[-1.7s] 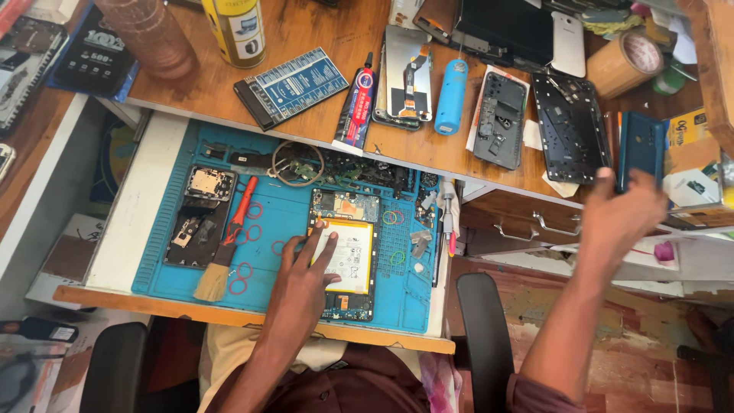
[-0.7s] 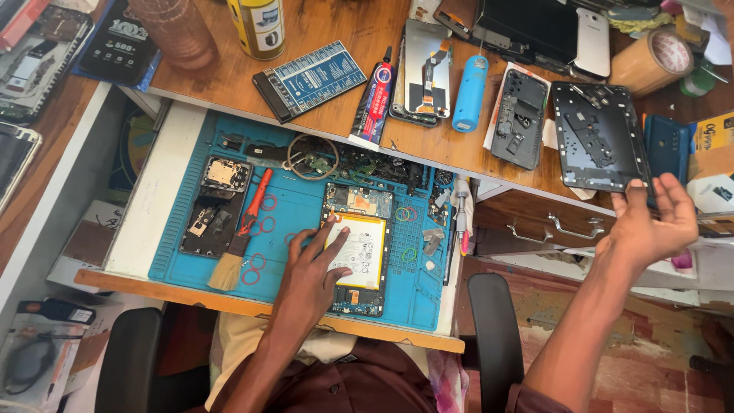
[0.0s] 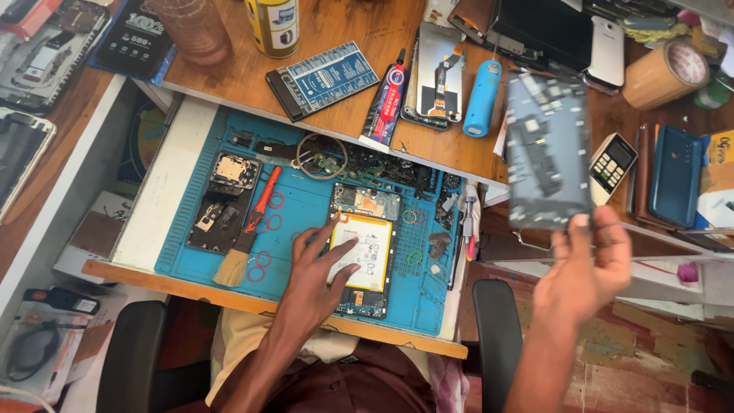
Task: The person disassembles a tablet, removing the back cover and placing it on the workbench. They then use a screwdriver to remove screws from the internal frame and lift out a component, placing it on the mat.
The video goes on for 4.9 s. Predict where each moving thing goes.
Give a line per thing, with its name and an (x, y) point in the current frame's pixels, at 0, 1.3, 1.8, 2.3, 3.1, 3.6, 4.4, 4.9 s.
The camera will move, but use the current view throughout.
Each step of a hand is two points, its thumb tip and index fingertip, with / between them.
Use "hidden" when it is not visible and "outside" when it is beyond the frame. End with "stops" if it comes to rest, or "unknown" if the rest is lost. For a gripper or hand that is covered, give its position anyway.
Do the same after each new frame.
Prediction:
dark tablet back cover: (548, 149) (237, 222) (250, 219) (238, 218) stops
small metal shield bracket: (546, 95) (230, 171) (250, 168) (289, 190) (355, 226) (357, 228) (343, 196) (341, 199)
left hand: (355, 268)/(356, 239) (192, 203)/(188, 189) (264, 176)/(241, 159) (262, 191)/(269, 179) (335, 243)/(312, 191) (332, 237)/(353, 214) (324, 198)/(319, 179) (330, 215)/(326, 197)
right hand: (580, 217)/(599, 211) (266, 284)/(269, 268) (278, 280)/(279, 266) (327, 258)/(321, 253) (373, 228)/(370, 212) (376, 221)/(376, 193) (363, 207)/(360, 192) (356, 213)/(353, 196)

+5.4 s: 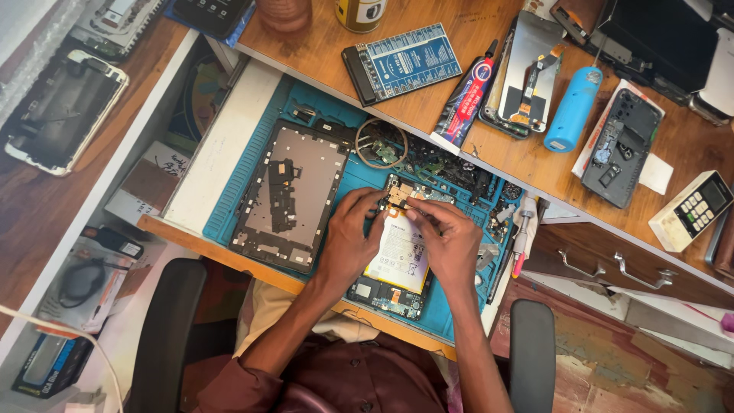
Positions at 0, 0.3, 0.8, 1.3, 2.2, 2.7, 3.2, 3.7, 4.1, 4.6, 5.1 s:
opened tablet with white battery: (399, 249) (399, 249) (399, 249) (399, 249) (399, 249) (401, 253) (399, 253) (401, 247) (404, 250) (426, 262) (484, 271)
left hand: (385, 212)/(384, 190) (384, 211)/(384, 194) (378, 214)/(383, 193) (387, 218)/(384, 195) (375, 239)/(379, 210) (371, 268)/(359, 239) (386, 234)/(377, 201) (401, 205)/(374, 196) (419, 210)/(378, 197) (438, 241)/(424, 194) (455, 251)/(465, 200)
right hand: (410, 212)/(412, 197) (412, 212)/(409, 197) (400, 200)/(400, 183) (397, 196)/(394, 186) (398, 204)/(402, 189) (401, 212)/(398, 189) (411, 206)/(405, 189) (421, 208)/(410, 183) (423, 209)/(416, 182) (444, 221)/(441, 198) (501, 222)/(503, 203)

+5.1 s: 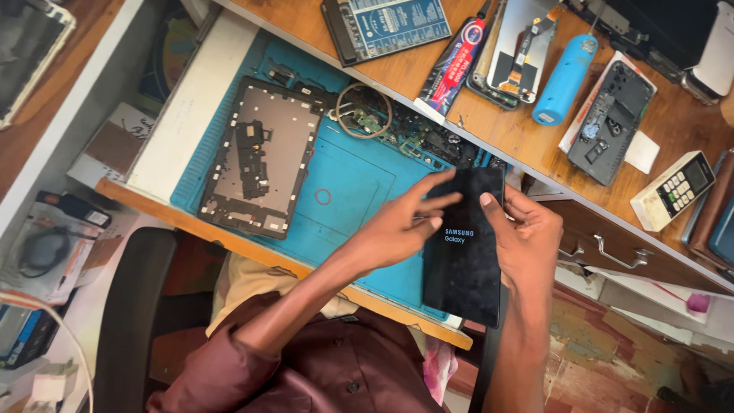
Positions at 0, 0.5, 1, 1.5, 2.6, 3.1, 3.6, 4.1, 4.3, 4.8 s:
opened tablet with white battery: (464, 244) (453, 243) (388, 234) (387, 218) (396, 229) stops
small metal shield bracket: hidden hidden (387, 176) (390, 159) (388, 168) (388, 170) (393, 174) (404, 174) stops
left hand: (435, 224)/(448, 171) (431, 232)/(436, 198) (377, 176)/(375, 173) (384, 165)/(384, 153) (375, 177)/(366, 159) (375, 175)/(363, 168) (377, 190)/(378, 179) (372, 216)/(391, 179) (383, 221)/(395, 180) (385, 239)/(394, 181)
right hand: (484, 195)/(487, 175) (469, 192)/(482, 171) (386, 183)/(383, 192) (390, 204)/(398, 170) (396, 225)/(386, 175) (395, 226)/(388, 176) (397, 222)/(396, 180) (392, 228)/(403, 177) (395, 229)/(409, 183) (497, 229)/(514, 231)

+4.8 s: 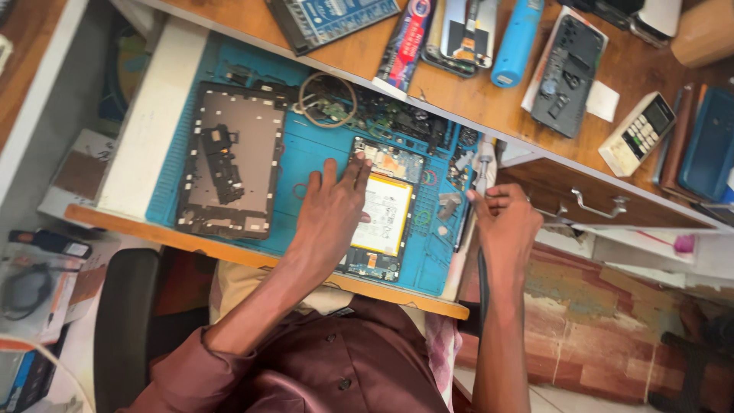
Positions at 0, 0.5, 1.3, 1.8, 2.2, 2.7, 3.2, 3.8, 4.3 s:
silver precision screwdriver: (482, 174) (484, 186) (281, 134) (146, 135) (152, 128) (158, 125) (159, 132) (163, 128) (371, 141)
left hand: (363, 219)/(364, 160) (357, 217)/(374, 166) (346, 215)/(356, 195) (348, 201)/(362, 162) (340, 205)/(363, 165) (337, 204)/(364, 166) (335, 206)/(361, 164) (337, 208)/(365, 170) (344, 211)/(355, 166)
right hand: (470, 196)/(487, 195) (493, 198)/(484, 205) (290, 139)/(301, 97) (171, 151)/(159, 91) (174, 139)/(164, 80) (172, 138)/(172, 76) (179, 149)/(171, 92) (184, 143)/(178, 86) (387, 147)/(378, 126)

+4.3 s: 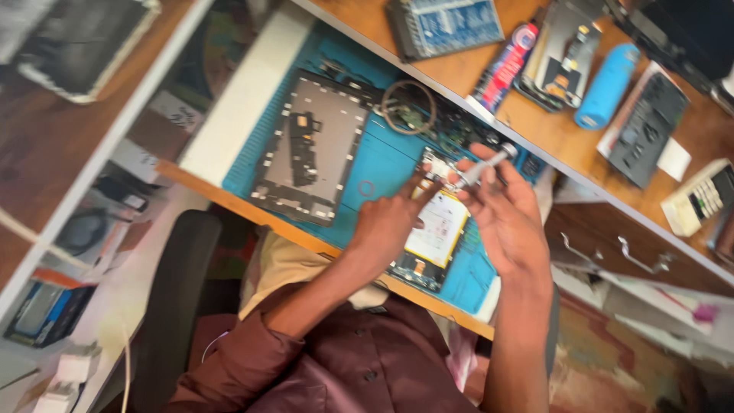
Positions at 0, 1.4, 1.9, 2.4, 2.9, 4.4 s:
silver precision screwdriver: (484, 166) (545, 234) (546, 236) (512, 202) stops
left hand: (414, 223)/(437, 185) (429, 230)/(457, 190) stops
right hand: (487, 175)/(477, 154) (537, 229)/(580, 218) (540, 229)/(580, 219) (507, 197)/(546, 185) (502, 195)/(545, 183) (497, 203)/(546, 188)

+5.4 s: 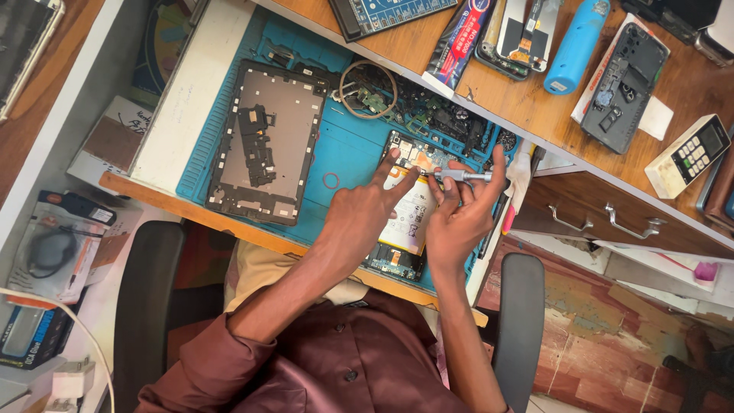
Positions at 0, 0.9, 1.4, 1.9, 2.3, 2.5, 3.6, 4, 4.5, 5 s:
silver precision screwdriver: (461, 174) (449, 173) (444, 165) (441, 164) (437, 161) (443, 161) (457, 167) (516, 214) (506, 207) (505, 207)
left hand: (387, 211)/(413, 168) (388, 211)/(414, 169) (388, 212)/(414, 168) (385, 210)/(411, 167) (385, 210)/(413, 167) (385, 210)/(413, 168) (387, 211)/(413, 168) (389, 205)/(398, 155) (393, 212)/(399, 164) (393, 212)/(399, 164)
right hand: (449, 181)/(497, 149) (446, 180)/(475, 143) (443, 172)/(461, 136) (441, 174)/(453, 135) (440, 169)/(441, 127) (434, 168)/(455, 126) (451, 169)/(492, 135) (511, 212)/(562, 199) (498, 205)/(546, 185) (497, 205)/(545, 185)

